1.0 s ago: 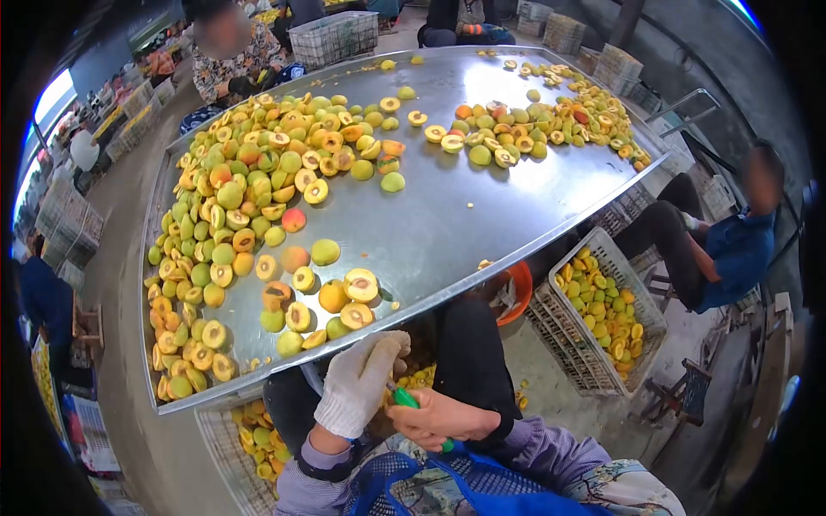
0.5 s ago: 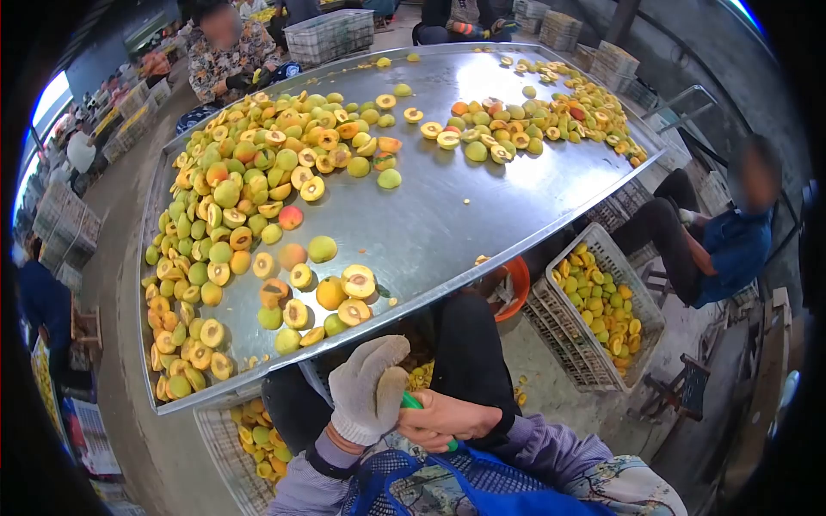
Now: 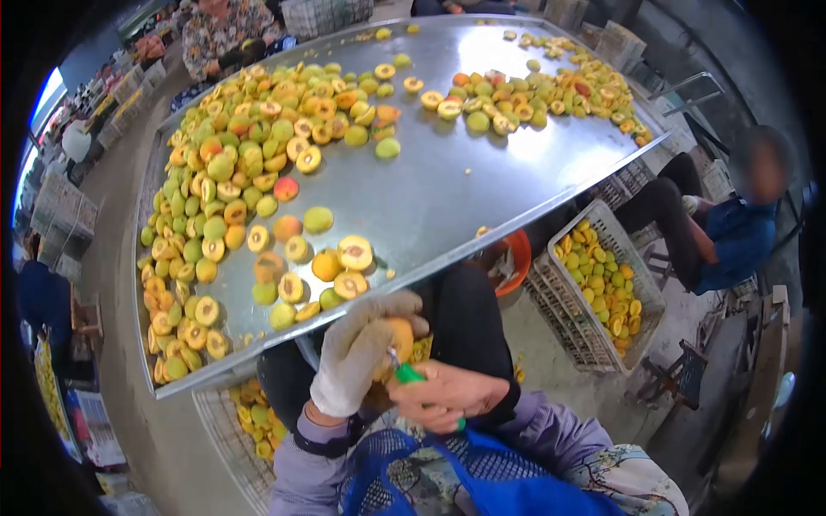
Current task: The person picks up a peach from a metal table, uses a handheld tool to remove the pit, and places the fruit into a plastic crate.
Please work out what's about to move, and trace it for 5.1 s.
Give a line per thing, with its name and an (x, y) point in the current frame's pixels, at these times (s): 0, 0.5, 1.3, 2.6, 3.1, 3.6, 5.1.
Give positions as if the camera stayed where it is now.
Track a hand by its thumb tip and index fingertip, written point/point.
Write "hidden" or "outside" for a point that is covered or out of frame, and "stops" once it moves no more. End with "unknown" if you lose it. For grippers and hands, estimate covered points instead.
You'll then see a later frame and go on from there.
green-handled pitting tool: (409, 374) (404, 391) (388, 385) (393, 383) (375, 380) (380, 372) (397, 357)
orange-yellow peach half: (395, 342) (378, 359) (378, 349) (253, 368) hidden hidden hidden
yellow-green peach half: (283, 316) (283, 316) (283, 316) (283, 316) (292, 314) (306, 309) (346, 353)
left hand: (383, 329)/(406, 310) (397, 351)/(404, 322) (346, 317)/(383, 312) (250, 362)/(235, 340) (288, 308)/(275, 301) (296, 311)/(297, 278) (352, 350)/(359, 329)
right hand: (392, 392)/(423, 407) (392, 408)/(415, 419) (378, 404)/(399, 414) (379, 401)/(392, 406) (364, 396)/(383, 402) (372, 384)/(382, 384) (369, 369)/(383, 345)

